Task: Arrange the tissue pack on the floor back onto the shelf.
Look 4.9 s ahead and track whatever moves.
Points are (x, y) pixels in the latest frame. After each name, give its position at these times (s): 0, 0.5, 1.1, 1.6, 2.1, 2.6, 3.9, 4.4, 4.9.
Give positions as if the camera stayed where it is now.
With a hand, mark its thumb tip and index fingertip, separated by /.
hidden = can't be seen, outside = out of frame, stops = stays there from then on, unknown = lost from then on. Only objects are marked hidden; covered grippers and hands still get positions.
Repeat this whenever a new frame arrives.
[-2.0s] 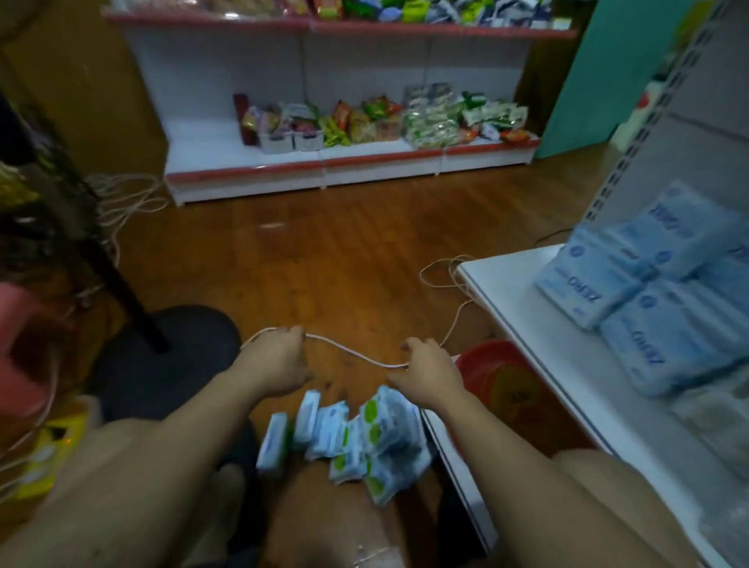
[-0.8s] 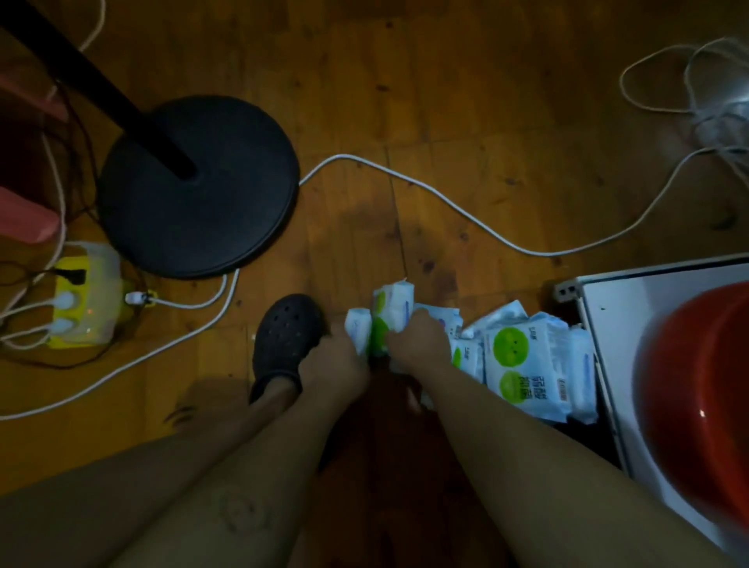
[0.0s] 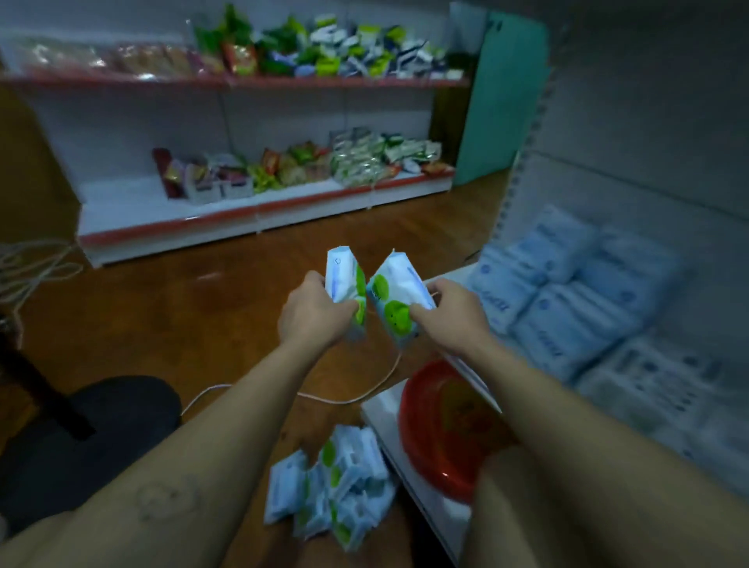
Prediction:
light blue tissue pack with green circles: (344, 285) (507, 213) (553, 242) (550, 236) stops
light blue tissue pack with green circles: (399, 295) (622, 262) (621, 283) (632, 279) stops
light blue tissue pack with green circles: (284, 486) (284, 486) (284, 486) (284, 486) (284, 486) (295, 473) (313, 417) (443, 298) (495, 309)
light blue tissue pack with green circles: (348, 459) (348, 459) (348, 459) (348, 459) (348, 459) (348, 453) (365, 380) (531, 294) (537, 349)
left hand: (354, 301)/(330, 289) (530, 226)/(502, 218) (570, 259)/(552, 242) (447, 338)/(432, 297) (306, 439)/(283, 408) (302, 491)/(292, 491) (290, 403)/(289, 392) (420, 279)/(425, 271) (503, 305)/(488, 298)
right hand: (412, 307)/(417, 296) (666, 256)/(679, 247) (656, 283)/(679, 262) (465, 329)/(488, 287) (336, 457)/(361, 424) (341, 471)/(367, 455) (373, 396)/(383, 386) (560, 307)/(575, 288) (557, 357)/(575, 332)

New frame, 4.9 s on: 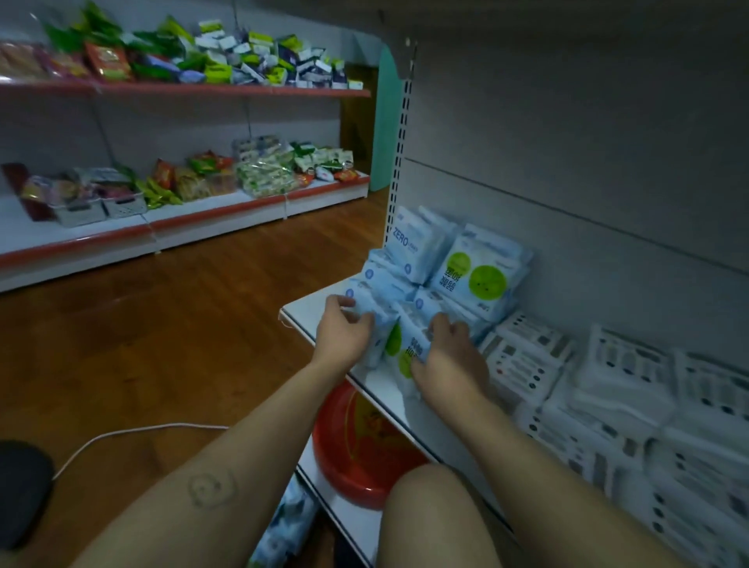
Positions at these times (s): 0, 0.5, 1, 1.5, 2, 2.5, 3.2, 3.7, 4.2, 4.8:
light blue tissue pack with green circles: (223, 545) (223, 545) (223, 545) (221, 530) (218, 541) (221, 340) (321, 289) (340, 290) (334, 288) (331, 289)
light blue tissue pack with green circles: (267, 554) (267, 554) (267, 554) (267, 554) (249, 552) (253, 377) (367, 270) (412, 267) (398, 268) (400, 255)
left hand: (369, 310)/(357, 304) (334, 348)/(331, 325) (216, 492)/(206, 471) (225, 538)/(214, 524) (219, 546)/(202, 552) (217, 347)/(200, 344) (320, 294)/(302, 289) (341, 282)/(333, 283) (338, 307)/(324, 282) (339, 318)/(325, 283)
right hand: (418, 354)/(433, 327) (357, 334)/(372, 298) (249, 501)/(267, 477) (255, 562)/(287, 538) (251, 562)/(267, 546) (232, 391)/(248, 395) (382, 276)/(392, 277) (418, 256)/(442, 250) (403, 252)/(432, 223) (415, 256)/(433, 248)

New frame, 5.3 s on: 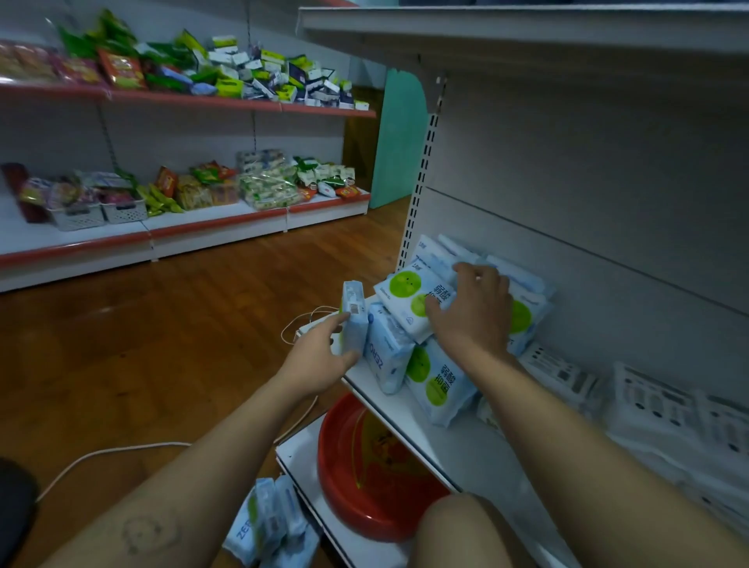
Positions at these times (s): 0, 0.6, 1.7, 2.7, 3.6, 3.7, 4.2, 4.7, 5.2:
light blue tissue pack with green circles: (352, 316) (336, 314) (336, 314) (336, 314) (336, 314) (336, 314) (336, 314) hidden hidden
light blue tissue pack with green circles: (264, 513) (264, 513) (262, 500) (244, 377) (393, 291) (405, 285) (413, 285) (412, 290) (406, 281)
light blue tissue pack with green circles: (288, 506) (288, 506) (283, 497) (283, 381) (493, 309) (494, 311) (491, 310) (492, 312) (486, 318)
left hand: (358, 348)/(346, 306) (241, 463)/(235, 411) (273, 515)/(253, 487) (250, 393)/(229, 384) (397, 289)/(377, 277) (422, 294)/(394, 284) (425, 305)/(401, 287) (412, 295)/(397, 279) (403, 285)/(393, 272)
right hand: (430, 292)/(456, 262) (273, 457)/(291, 402) (279, 526)/(295, 512) (281, 409)/(295, 399) (517, 312)/(531, 304) (521, 314)/(532, 311) (508, 320)/(529, 306) (518, 322)/(525, 315) (512, 310)/(511, 306)

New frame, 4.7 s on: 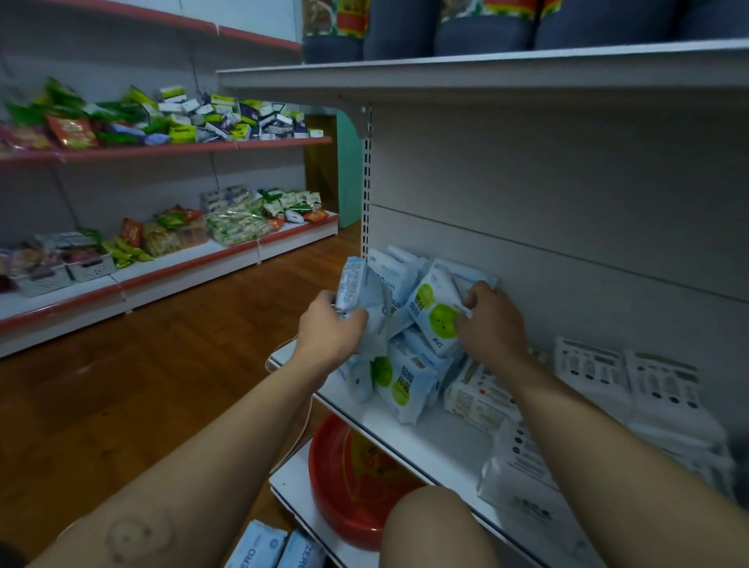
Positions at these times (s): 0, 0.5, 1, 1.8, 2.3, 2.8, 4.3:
light blue tissue pack with green circles: (362, 301) (356, 295) (380, 299) (341, 351) (345, 350) (358, 343) hidden
light blue tissue pack with green circles: (439, 310) (434, 317) (431, 316) (423, 333) (420, 334) (419, 330) hidden
left hand: (360, 306)/(347, 293) (352, 298)/(342, 287) (380, 299)/(365, 291) (364, 358)/(338, 347) (365, 365)/(331, 342) (375, 351)/(365, 340) outside
right hand: (461, 315)/(467, 308) (454, 306)/(453, 302) (448, 303)/(459, 286) (436, 315)/(440, 302) (434, 317)/(447, 309) (422, 327)/(429, 287) outside

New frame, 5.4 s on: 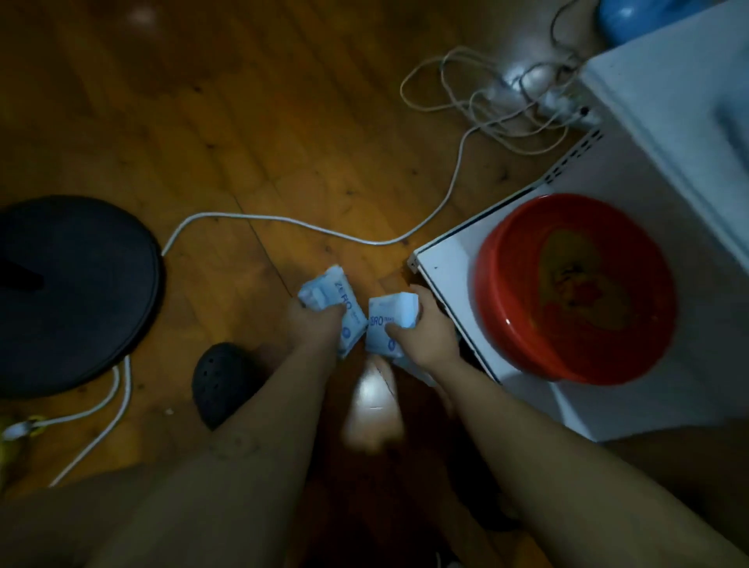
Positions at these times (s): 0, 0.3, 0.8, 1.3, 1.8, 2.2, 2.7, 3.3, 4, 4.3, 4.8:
light blue tissue pack with green circles: (335, 307) (406, 243) outside outside outside outside outside outside stops
light blue tissue pack with green circles: (392, 323) (499, 275) outside outside outside outside outside outside stops
light blue tissue pack with green circles: (415, 368) (415, 368) (415, 368) (415, 368) (415, 368) (415, 368) (415, 368) (415, 368) (415, 368) (432, 342) (407, 373)
left hand: (347, 306)/(323, 295) (424, 248)/(386, 223) outside outside outside/(695, 75) outside outside outside (422, 374)/(397, 347) (422, 358)/(407, 346) (402, 365)/(398, 372)
right hand: (387, 328)/(405, 295) (504, 310)/(542, 277) outside outside outside outside outside outside (418, 394)/(438, 377) (425, 369)/(440, 359) (423, 384)/(418, 384)

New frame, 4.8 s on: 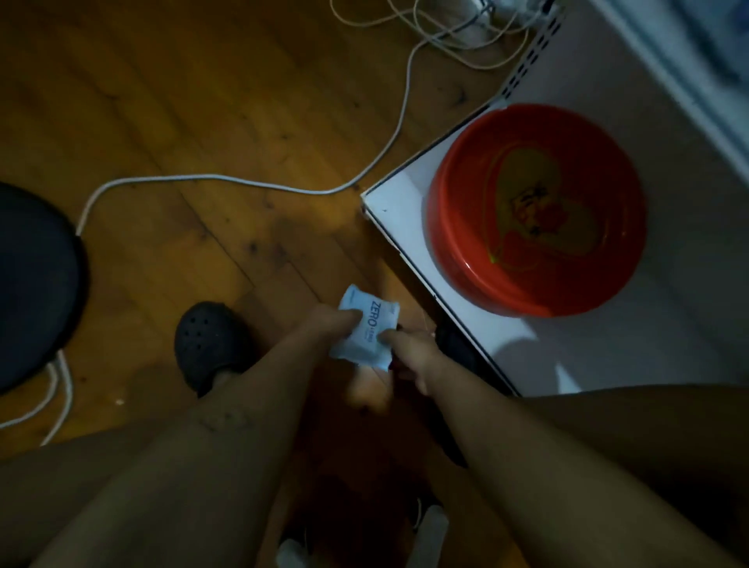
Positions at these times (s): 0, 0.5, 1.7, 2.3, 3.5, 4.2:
light blue tissue pack with green circles: (366, 328) (380, 207) hidden hidden hidden hidden
left hand: (357, 321)/(355, 328) (350, 181)/(342, 207) outside unknown
right hand: (379, 337)/(376, 337) (406, 242)/(453, 225) unknown

